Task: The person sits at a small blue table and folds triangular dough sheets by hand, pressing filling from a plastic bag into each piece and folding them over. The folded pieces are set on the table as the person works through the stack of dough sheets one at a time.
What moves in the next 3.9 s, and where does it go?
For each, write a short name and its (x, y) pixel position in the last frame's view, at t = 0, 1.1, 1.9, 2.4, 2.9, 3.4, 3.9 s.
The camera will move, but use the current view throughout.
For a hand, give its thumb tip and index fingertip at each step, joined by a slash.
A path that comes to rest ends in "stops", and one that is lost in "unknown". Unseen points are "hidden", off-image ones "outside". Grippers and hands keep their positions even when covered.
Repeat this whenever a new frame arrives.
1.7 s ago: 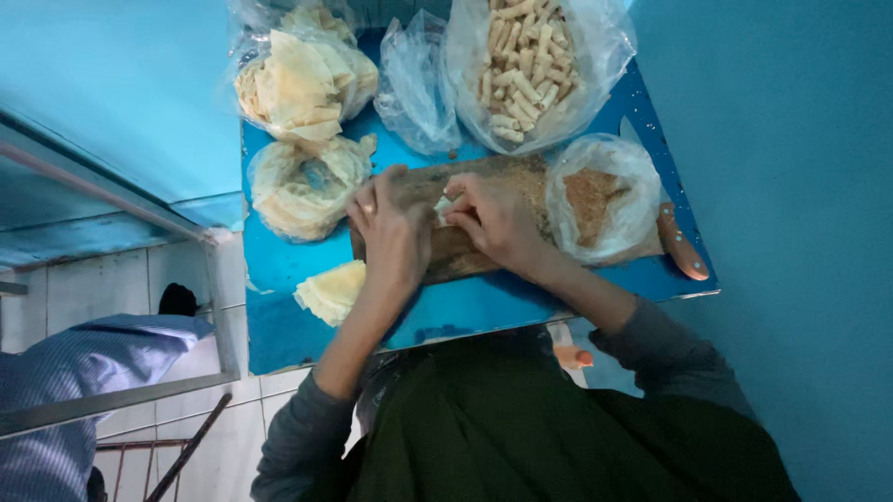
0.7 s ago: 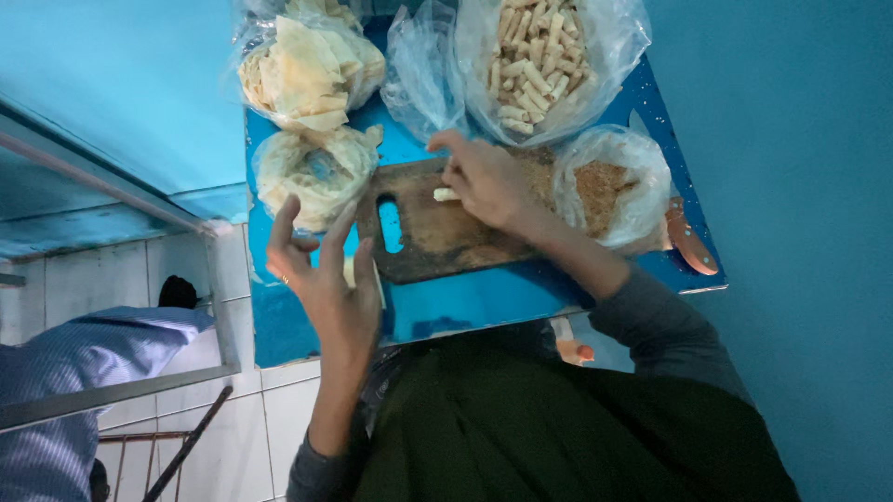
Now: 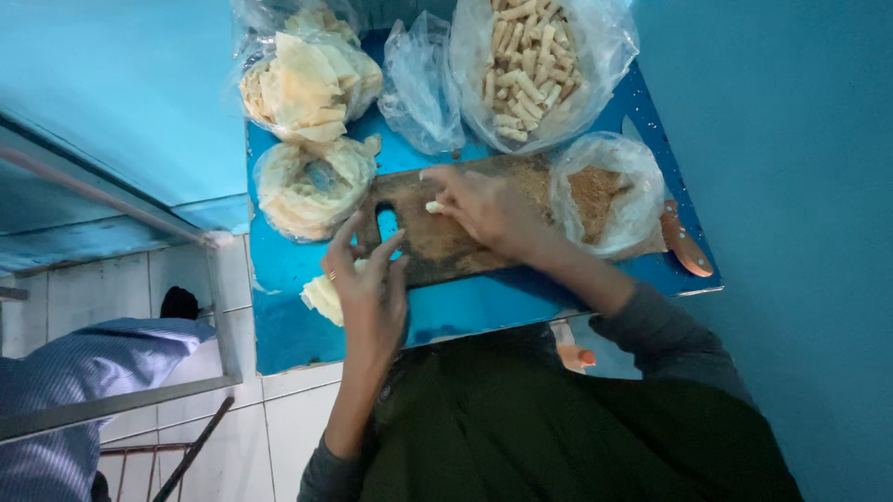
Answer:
small rolled dough piece: (437, 208) (449, 271) (454, 290) (457, 292) (506, 129) stops
left hand: (402, 259)/(397, 230) (446, 292)/(432, 249) (442, 284)/(448, 279) (437, 283)/(446, 270) (322, 318)/(309, 295) (281, 330)/(255, 312) (307, 311)/(289, 292)
right hand: (435, 213)/(428, 171) (460, 286)/(459, 214) (483, 271)/(489, 200) (474, 283)/(485, 230) (616, 97)/(660, 55) (376, 287)/(351, 257) (360, 295)/(338, 246)

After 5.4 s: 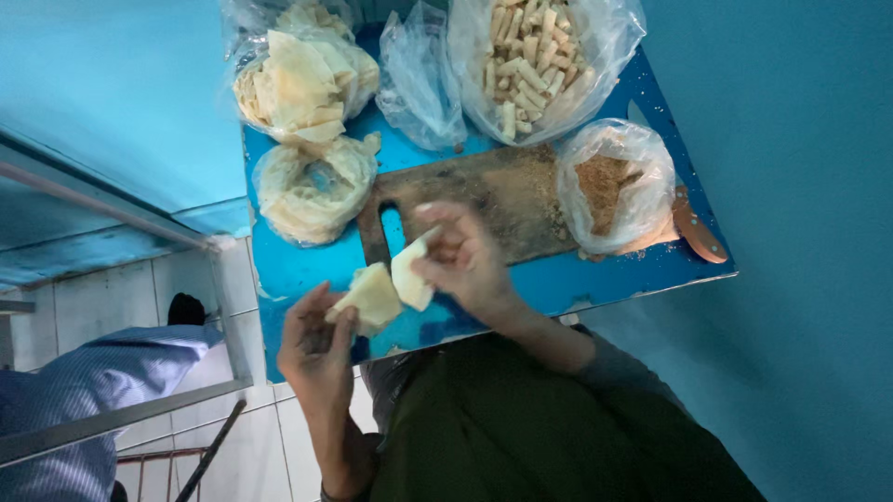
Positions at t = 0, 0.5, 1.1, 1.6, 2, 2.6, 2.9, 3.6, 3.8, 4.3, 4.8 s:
stack of triangular dough sheets: (368, 300) (328, 302) stops
triangular dough sheet: (413, 271) (548, 189) (423, 262) (433, 263) (436, 263) (451, 263) (473, 248) (441, 218) stops
triangular dough sheet: hidden hidden hidden (427, 271) (429, 276) (439, 276) (403, 276) (403, 276) (434, 262) (450, 243) (452, 232)
left hand: (347, 310)/(321, 286) (307, 315)/(306, 303) (412, 280)/(416, 259) (426, 294)/(418, 263) (428, 289)/(424, 270) (419, 288)/(422, 276) (368, 296)/(371, 284) (382, 297)/(375, 282) (417, 276)/(406, 268) (429, 258)/(409, 254) (436, 243)/(430, 226)
right hand: (413, 269)/(416, 211) (548, 182)/(593, 136) (432, 288)/(442, 248) (450, 280)/(457, 234) (455, 284)/(467, 234) (470, 263)/(478, 222) (504, 234)/(504, 207) (465, 234)/(469, 177) (463, 267)/(459, 205) (460, 263)/(468, 197) (462, 235)/(462, 194)

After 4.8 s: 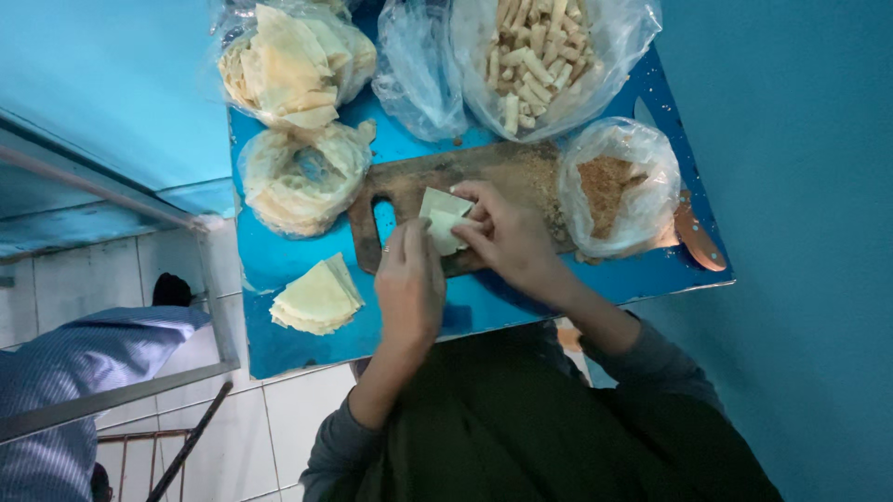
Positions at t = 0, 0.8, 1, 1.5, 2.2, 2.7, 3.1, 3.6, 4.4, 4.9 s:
left hand: (429, 238)/(425, 220) (442, 255)/(433, 227) (443, 255)/(435, 223) (447, 259)/(446, 229) (425, 263)/(425, 233) (423, 255)/(409, 246) (425, 256)/(415, 247) (431, 253)/(425, 246) (440, 255)/(443, 231) (442, 258)/(440, 243)
right hand: (457, 230)/(459, 188) (463, 237)/(442, 188) (477, 214)/(456, 178) (482, 202)/(452, 171) (582, 200)/(588, 161) (591, 202)/(621, 160) (446, 254)/(439, 222) (489, 225)/(485, 179) (470, 237)/(474, 183) (461, 241)/(458, 219)

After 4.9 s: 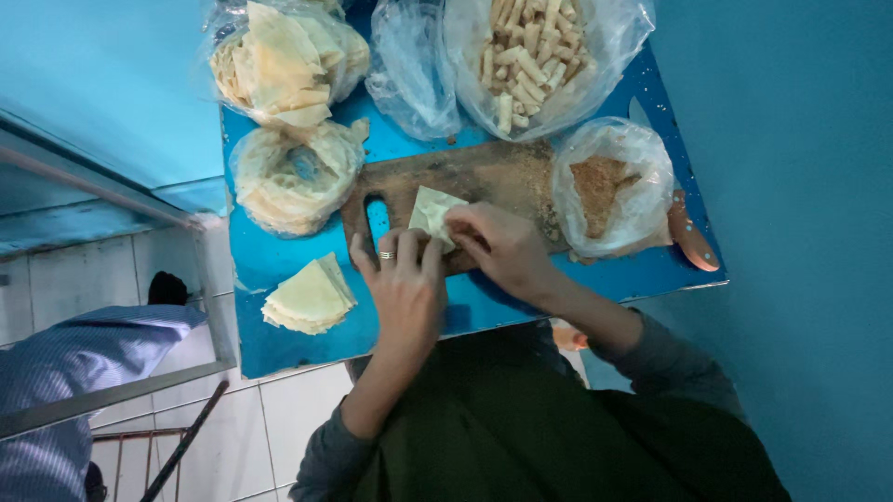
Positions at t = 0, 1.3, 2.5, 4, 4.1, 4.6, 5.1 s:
triangular dough sheet: (444, 237) (431, 217) (433, 211) (431, 213) (430, 213) (426, 211) (433, 200)
left hand: (436, 258)/(435, 242) (428, 229)/(419, 224) (429, 227)/(424, 220) (427, 221)/(419, 210) (425, 220)/(417, 208) (416, 209)/(409, 191) (418, 237)/(398, 214)
right hand: (455, 240)/(452, 218) (443, 228)/(430, 201) (441, 220)/(437, 196) (440, 219)/(438, 195) (439, 216)/(436, 198) (433, 206)/(432, 194) (430, 169)/(423, 143)

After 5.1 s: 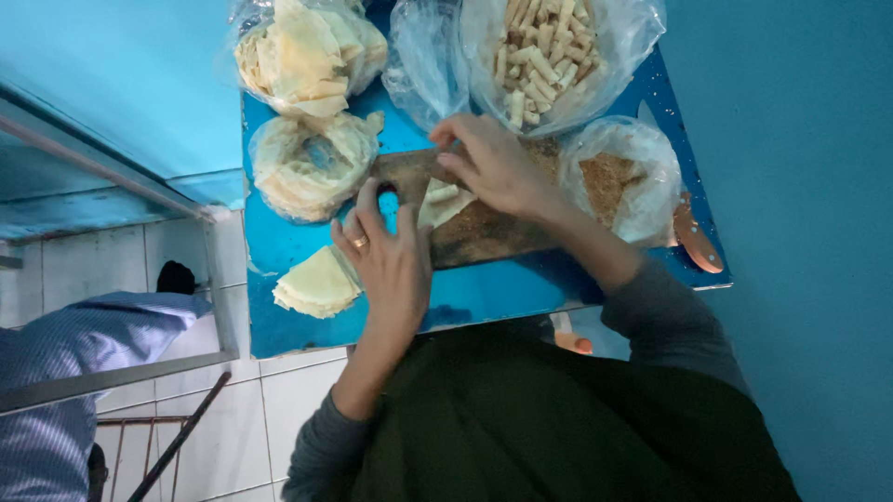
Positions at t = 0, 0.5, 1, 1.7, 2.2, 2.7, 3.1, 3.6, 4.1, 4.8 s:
triangular dough sheet: (442, 194) (439, 190) (541, 75) hidden hidden hidden hidden hidden hidden hidden
left hand: (427, 229)/(408, 206) (425, 230)/(409, 213) (422, 229)/(410, 221) (421, 220)/(415, 204) (418, 221)/(401, 196) (420, 218)/(396, 176) (426, 213)/(404, 170) (435, 206)/(421, 163) (430, 210)/(428, 193) (422, 196)/(412, 181)
right hand: (440, 163)/(435, 138) (449, 190)/(432, 124) (542, 94)/(563, 36) (583, 229)/(586, 193) (541, 184)/(560, 150) (437, 244)/(431, 208) (465, 199)/(460, 162) (463, 191)/(458, 158) (449, 202)/(448, 176) (435, 193)/(433, 171)

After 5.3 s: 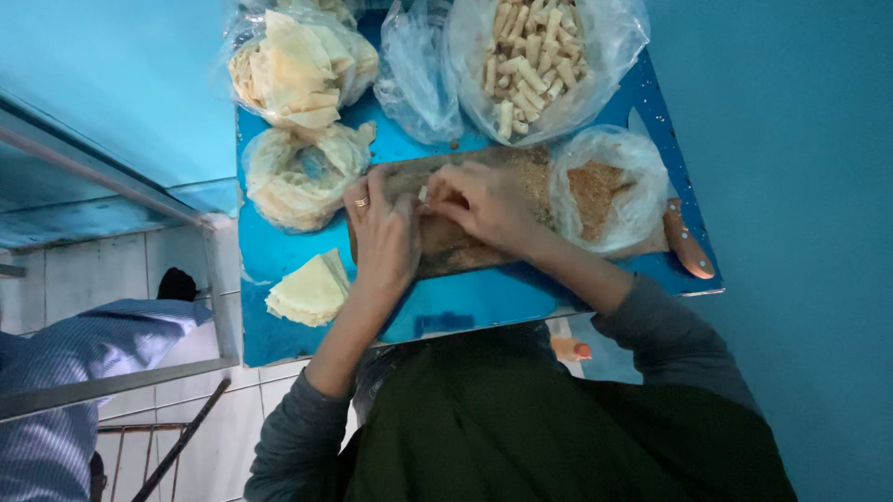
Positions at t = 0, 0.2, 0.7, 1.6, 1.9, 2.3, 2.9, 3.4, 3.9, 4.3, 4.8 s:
stack of triangular dough sheets: (308, 291) (308, 291) (308, 291) (308, 291) (308, 291) (308, 291) (308, 291) (317, 288) (312, 290) (505, 195) (440, 228)
left hand: (417, 213)/(413, 202) (419, 205)/(412, 199) (417, 213)/(415, 199) (414, 203)/(409, 184) (386, 203)/(371, 158) (292, 298)/(255, 271) (322, 293)/(302, 268) (310, 297)/(285, 282) (313, 309)/(294, 295) (274, 312)/(237, 290) (354, 296)/(333, 263)
right hand: (433, 209)/(438, 192) (429, 204)/(428, 178) (430, 205)/(432, 193) (433, 199)/(428, 171) (428, 186)/(410, 170) (433, 192)/(412, 178) (422, 190)/(413, 171) (552, 68)/(555, 31) (316, 298)/(291, 262) (505, 179)/(503, 132) (438, 227)/(434, 171)

